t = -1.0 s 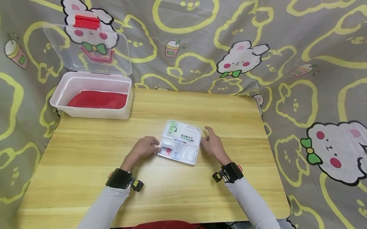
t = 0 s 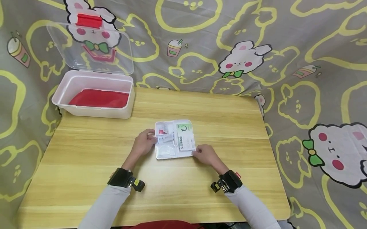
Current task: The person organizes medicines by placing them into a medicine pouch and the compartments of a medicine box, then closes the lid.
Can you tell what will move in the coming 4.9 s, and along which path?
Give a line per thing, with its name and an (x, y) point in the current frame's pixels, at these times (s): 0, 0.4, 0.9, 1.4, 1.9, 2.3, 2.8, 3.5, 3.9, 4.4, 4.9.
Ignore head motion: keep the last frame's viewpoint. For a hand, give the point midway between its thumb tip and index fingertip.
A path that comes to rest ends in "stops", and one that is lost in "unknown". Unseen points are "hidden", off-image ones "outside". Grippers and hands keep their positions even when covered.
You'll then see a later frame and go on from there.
left hand: (155, 136) (158, 131) (159, 128) (149, 132) (152, 139) (153, 139) (158, 133) (175, 141) (175, 141) (175, 141) (172, 138)
right hand: (195, 158) (178, 173) (169, 175) (183, 157) (196, 148) (196, 149) (196, 150) (196, 150) (196, 149) (207, 145) (211, 144)

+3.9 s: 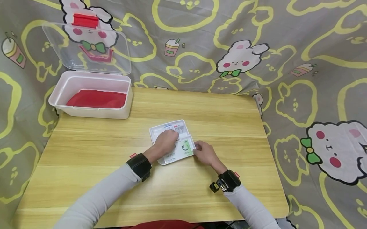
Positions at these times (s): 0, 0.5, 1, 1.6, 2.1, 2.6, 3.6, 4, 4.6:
white compartment tray of medicines: (173, 142) (173, 142) (170, 139) (137, 99) (105, 82) (98, 83) (107, 87) stops
left hand: (173, 141) (173, 141) (170, 137) (132, 94) (98, 75) (88, 78) (101, 84) stops
right hand: (194, 148) (206, 144) (209, 143) (213, 144) (206, 141) (204, 140) (205, 142) stops

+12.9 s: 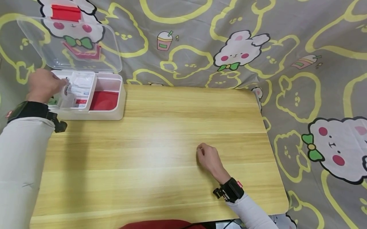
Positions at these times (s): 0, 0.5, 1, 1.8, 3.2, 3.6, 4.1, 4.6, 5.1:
white compartment tray of medicines: (71, 92) (66, 91) (80, 98) (102, 110) (163, 131) stops
plastic medicine box with clear lid: (84, 96) (84, 96) (96, 103) (115, 113) (176, 131) stops
right hand: (198, 150) (198, 150) (196, 150) (190, 143) (210, 122) stops

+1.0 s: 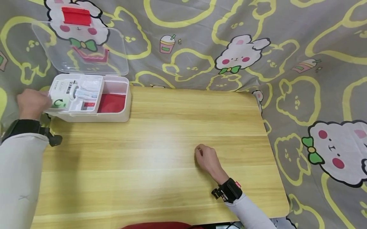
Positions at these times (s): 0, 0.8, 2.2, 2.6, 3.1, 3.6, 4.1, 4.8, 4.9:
white compartment tray of medicines: (84, 99) (105, 111) (165, 132) stops
plastic medicine box with clear lid: (100, 104) (118, 114) (178, 132) stops
right hand: (197, 151) (191, 145) (211, 124) stops

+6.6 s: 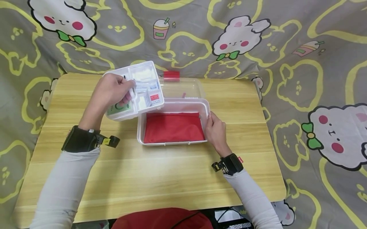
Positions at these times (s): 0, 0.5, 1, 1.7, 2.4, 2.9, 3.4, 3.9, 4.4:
white compartment tray of medicines: (132, 91) (141, 96) (160, 110) (164, 119) (164, 114) (163, 113) (163, 117) (178, 117) (190, 119)
left hand: (130, 88) (139, 94) (161, 110) (167, 120) (163, 114) (161, 108) (163, 114) (179, 113) (190, 114)

